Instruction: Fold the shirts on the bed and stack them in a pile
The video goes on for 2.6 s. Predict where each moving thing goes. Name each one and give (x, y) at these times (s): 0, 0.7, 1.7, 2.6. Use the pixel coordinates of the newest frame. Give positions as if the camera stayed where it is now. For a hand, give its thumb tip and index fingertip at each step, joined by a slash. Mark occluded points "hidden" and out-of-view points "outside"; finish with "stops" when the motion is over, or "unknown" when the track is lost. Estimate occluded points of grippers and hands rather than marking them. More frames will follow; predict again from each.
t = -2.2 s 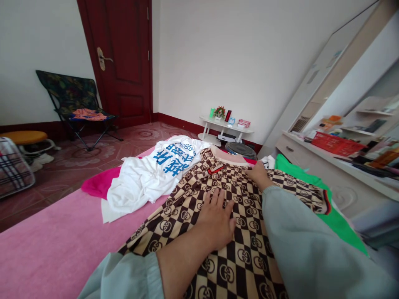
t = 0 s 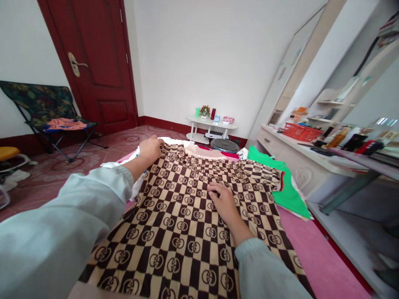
brown checkered shirt with red trim: (195, 212) (208, 216) (205, 204) (208, 205)
right hand: (212, 192)/(207, 190) (213, 193)/(206, 190) (209, 190)/(206, 186) (219, 160)/(226, 152)

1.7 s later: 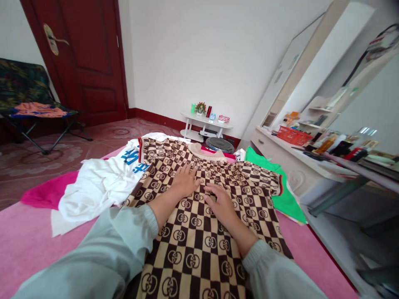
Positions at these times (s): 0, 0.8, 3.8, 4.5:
brown checkered shirt with red trim: (203, 208) (204, 208) (193, 240) (203, 212)
right hand: (208, 193)/(204, 189) (217, 160)/(224, 152) (262, 298)/(242, 267) (258, 177)/(266, 169)

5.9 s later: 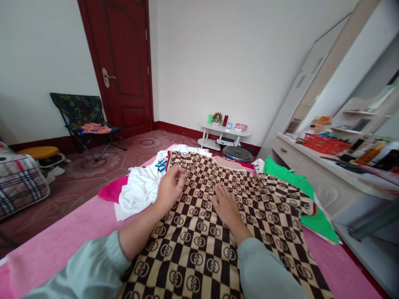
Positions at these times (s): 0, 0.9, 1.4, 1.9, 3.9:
brown checkered shirt with red trim: (212, 216) (213, 220) (227, 228) (228, 235) (225, 209)
left hand: (185, 177)/(185, 174) (194, 152)/(192, 153) (212, 207)/(212, 193) (151, 268)/(151, 261) (201, 186)/(201, 189)
right hand: (212, 195)/(214, 186) (223, 190)/(224, 182) (234, 188)/(235, 182) (224, 190)/(222, 188) (216, 166)/(216, 161)

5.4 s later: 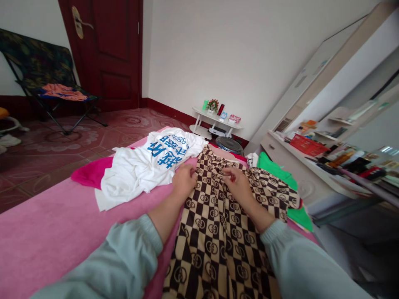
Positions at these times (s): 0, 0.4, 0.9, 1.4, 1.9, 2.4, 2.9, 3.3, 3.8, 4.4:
brown checkered shirt with red trim: (228, 216) (244, 235) (243, 235) (240, 237) (233, 228) (223, 214) (219, 213) (215, 210) (222, 216) (239, 236)
left hand: (194, 174)/(195, 171) (205, 189)/(201, 185) (201, 189)/(198, 188) (196, 181)/(196, 180) (203, 178)/(205, 175) (201, 184)/(204, 177) (202, 185)/(204, 177) (203, 185)/(202, 174) (199, 179)/(202, 174) (195, 186)/(203, 177)
right hand: (225, 177)/(222, 172) outside/(173, 288) outside outside (232, 204)/(230, 197) (232, 175)/(232, 175) (212, 159)/(218, 150) (208, 154)/(215, 144) (228, 179)/(224, 170) (227, 277)/(204, 260)

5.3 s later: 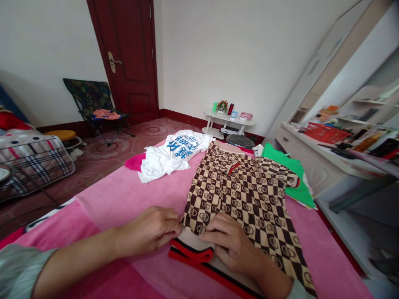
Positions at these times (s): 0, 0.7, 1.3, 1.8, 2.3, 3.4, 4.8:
brown checkered shirt with red trim: (240, 203) (241, 199) (241, 194) (238, 198) (233, 199) (225, 204) (222, 192)
left hand: (179, 234)/(180, 240) (180, 227)/(185, 232) (225, 178)/(224, 168) (226, 178)/(224, 168) (224, 173)/(223, 166) (229, 170)/(230, 167) (221, 163)/(222, 162)
right hand: (217, 241)/(200, 241) (209, 261)/(204, 247) (215, 246)/(205, 239) (287, 174)/(310, 170) unknown

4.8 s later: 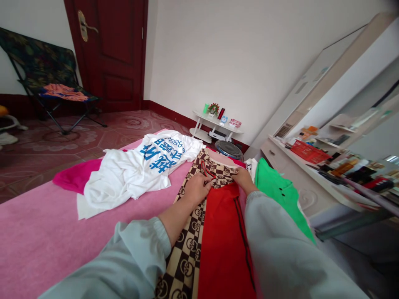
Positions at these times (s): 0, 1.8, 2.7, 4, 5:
brown checkered shirt with red trim: (209, 220) (208, 218) (209, 216) (207, 268) (213, 284)
left hand: (212, 182)/(213, 180) (210, 176)/(208, 168) (205, 182)/(207, 180) (194, 241)/(203, 221) outside

